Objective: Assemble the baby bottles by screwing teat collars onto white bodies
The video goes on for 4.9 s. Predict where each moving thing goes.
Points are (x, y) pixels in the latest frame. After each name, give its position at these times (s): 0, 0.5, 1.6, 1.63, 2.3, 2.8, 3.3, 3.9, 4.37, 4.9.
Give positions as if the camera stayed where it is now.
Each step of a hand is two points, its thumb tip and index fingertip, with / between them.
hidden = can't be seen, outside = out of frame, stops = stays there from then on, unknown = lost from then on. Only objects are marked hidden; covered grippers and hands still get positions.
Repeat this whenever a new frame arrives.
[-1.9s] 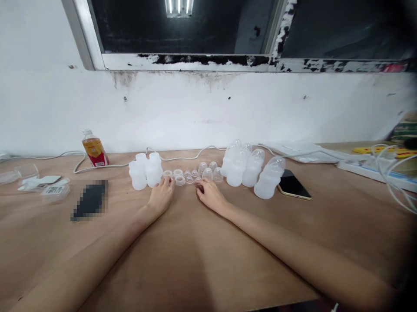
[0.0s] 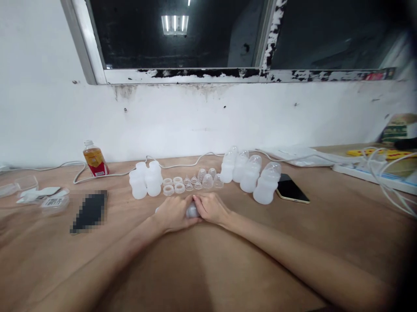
white bottle body: (171, 211) hidden (179, 196) (181, 196) (171, 218) (169, 220) (166, 213) (161, 205) (148, 197) (140, 202)
clear dome cap: (197, 208) (208, 197) hidden hidden (222, 188) stops
translucent screw collar: hidden hidden (184, 191) (187, 191) (188, 203) (187, 204) (187, 204) (196, 209) stops
clear silicone teat: hidden hidden (189, 186) (194, 186) (196, 200) (195, 198) (194, 201) (199, 205) stops
right hand: (194, 196)/(195, 206) (216, 189)/(214, 188) (206, 185)/(204, 178) (200, 188)/(198, 182) (188, 208)/(185, 203) (195, 187)/(193, 186) (194, 198)/(194, 200) (197, 210)/(196, 205) (197, 210)/(197, 209) (197, 209)/(198, 209)

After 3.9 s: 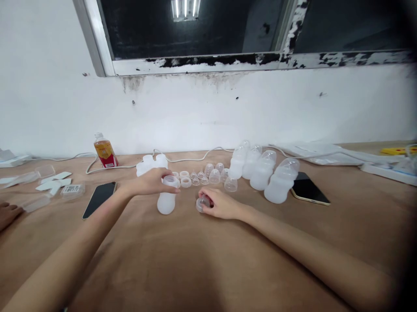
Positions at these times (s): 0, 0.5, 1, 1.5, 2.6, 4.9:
white bottle body: (167, 198) (155, 190) (146, 195) (143, 189) stops
translucent screw collar: (203, 205) (202, 205) (202, 205) (202, 205) (191, 193) (187, 189)
clear silicone teat: (205, 200) (205, 201) (205, 201) (205, 201) (200, 188) (199, 188)
left hand: (181, 191)/(174, 183) (159, 186)/(163, 176) (151, 187)/(151, 179) (147, 183)/(147, 176) (194, 199)/(195, 189) (141, 174)/(143, 172)
right hand: (204, 205)/(203, 200) (203, 205)/(203, 204) (203, 205)/(204, 205) (203, 205)/(204, 205) (200, 186)/(202, 185) (202, 192)/(200, 183)

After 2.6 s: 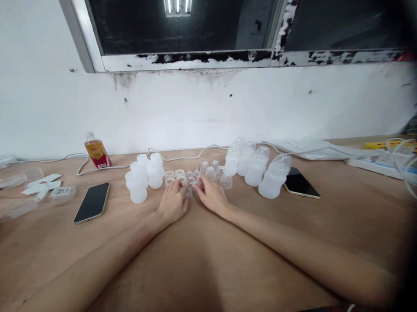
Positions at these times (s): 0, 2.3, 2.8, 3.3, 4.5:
white bottle body: (232, 163) (232, 163) (232, 163) (231, 165) (176, 202)
clear dome cap: (238, 145) (238, 145) (238, 145) (238, 146) (214, 181)
left hand: (190, 197)/(191, 188) (135, 173)/(137, 171) (134, 179)/(135, 179) (122, 165)/(119, 161) (185, 214)/(182, 194)
right hand: (196, 184)/(198, 183) (198, 190)/(196, 181) (198, 191)/(196, 181) (227, 149)/(235, 141) (209, 186)/(211, 175)

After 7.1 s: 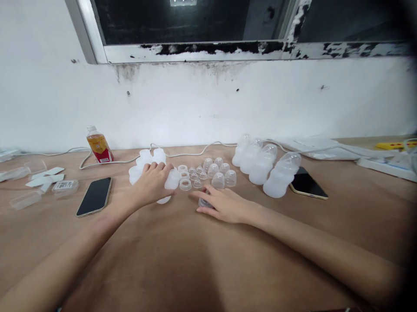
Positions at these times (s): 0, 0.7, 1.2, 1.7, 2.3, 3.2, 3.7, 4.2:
white bottle body: (168, 187) (159, 181) stops
white bottle body: (278, 182) (278, 182) (278, 182) (278, 182) (278, 182) (244, 198) (198, 212) (169, 208)
clear dome cap: (291, 161) (291, 161) (291, 161) (291, 161) (291, 161) (250, 181) (218, 204) (234, 188)
translucent screw collar: (205, 202) (207, 203) (190, 201) (185, 200) (180, 193) (172, 185) stops
translucent screw collar: hidden hidden hidden hidden hidden hidden (207, 207) (184, 193)
clear silicone teat: (207, 198) (209, 199) (193, 197) (206, 190) (205, 183) stops
left hand: (174, 189)/(172, 170) (154, 180)/(161, 164) (192, 203)/(192, 186) (183, 200)/(187, 191) (169, 194)/(182, 188) (208, 206)/(212, 189) (213, 218)/(212, 201) (196, 200)/(191, 189)
right hand: (200, 208)/(194, 194) (206, 203)/(208, 199) (194, 198)/(193, 196) (205, 192)/(205, 190) (207, 183)/(205, 183) (242, 191)/(247, 179) (208, 212)/(210, 206) (230, 193)/(238, 188)

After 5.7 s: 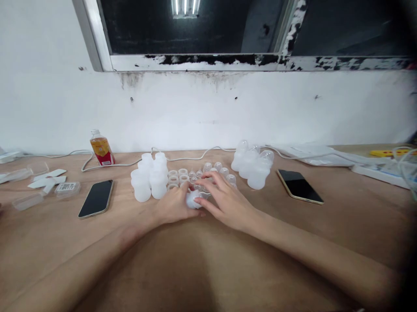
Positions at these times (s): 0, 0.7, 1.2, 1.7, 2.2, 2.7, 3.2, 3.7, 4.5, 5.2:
white bottle body: (189, 202) (145, 211) (138, 199) stops
white bottle body: (258, 176) (258, 176) (258, 176) (258, 176) (258, 176) (258, 176) (257, 176) (205, 209) (182, 203) (190, 209)
clear dome cap: (267, 158) (267, 158) (267, 158) (267, 158) (267, 158) (267, 158) (265, 156) (223, 198) (221, 194) (224, 190)
translucent screw collar: (196, 198) (204, 211) (193, 211) (190, 205) (191, 200) (190, 197) stops
translucent screw collar: hidden hidden hidden hidden hidden hidden hidden (213, 201) (190, 198) (197, 204)
clear silicone teat: (203, 194) (205, 207) (193, 206) (192, 201) (203, 194) stops
clear silicone teat: hidden hidden hidden hidden hidden hidden hidden hidden (198, 192) (203, 200)
left hand: (203, 212)/(194, 190) (155, 204)/(146, 197) (147, 197)/(131, 182) (197, 210)/(194, 196) (190, 204)/(193, 199) (187, 202)/(189, 196) (189, 203)/(191, 196) (222, 215)/(216, 197) (199, 206)/(193, 195) (200, 216)/(198, 191)
right hand: (200, 199)/(195, 188) (199, 213)/(204, 206) (188, 206)/(194, 203) (191, 197)/(190, 198) (200, 197)/(201, 189) (198, 197)/(202, 194) (256, 158)/(269, 148) (212, 203)/(216, 196) (215, 200)/(218, 189) (192, 207)/(194, 205)

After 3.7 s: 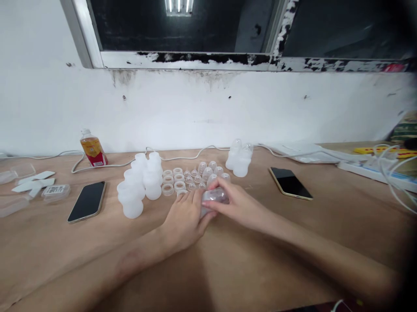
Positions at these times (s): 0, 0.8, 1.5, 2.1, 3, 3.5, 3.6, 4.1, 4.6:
white bottle body: (199, 209) (177, 203) (185, 209) (184, 206) (172, 211) (158, 204) (152, 202) (149, 198) (149, 198)
clear dome cap: (217, 198) (215, 194) (217, 189) stops
translucent screw collar: (208, 200) (184, 198) (192, 204) (192, 202) (202, 192) (199, 217) (199, 217) (197, 218) (187, 219)
clear silicone teat: hidden (192, 192) (198, 200) (200, 197) (213, 194) (201, 214) (201, 214) (199, 213) (201, 202)
left hand: (216, 214)/(210, 197) (194, 205)/(188, 195) (195, 216)/(193, 191) (195, 222)/(191, 181) (195, 213)/(190, 194) (156, 201)/(160, 187) (152, 199)/(156, 185) (198, 222)/(193, 208) (185, 221)/(188, 211)
right hand: (206, 203)/(211, 196) (210, 199)/(213, 188) (187, 208)/(189, 205) (205, 217)/(198, 213) (205, 201)/(199, 186) (192, 221)/(199, 212) (193, 219)/(199, 213) (192, 209)/(194, 207) (200, 209)/(202, 204)

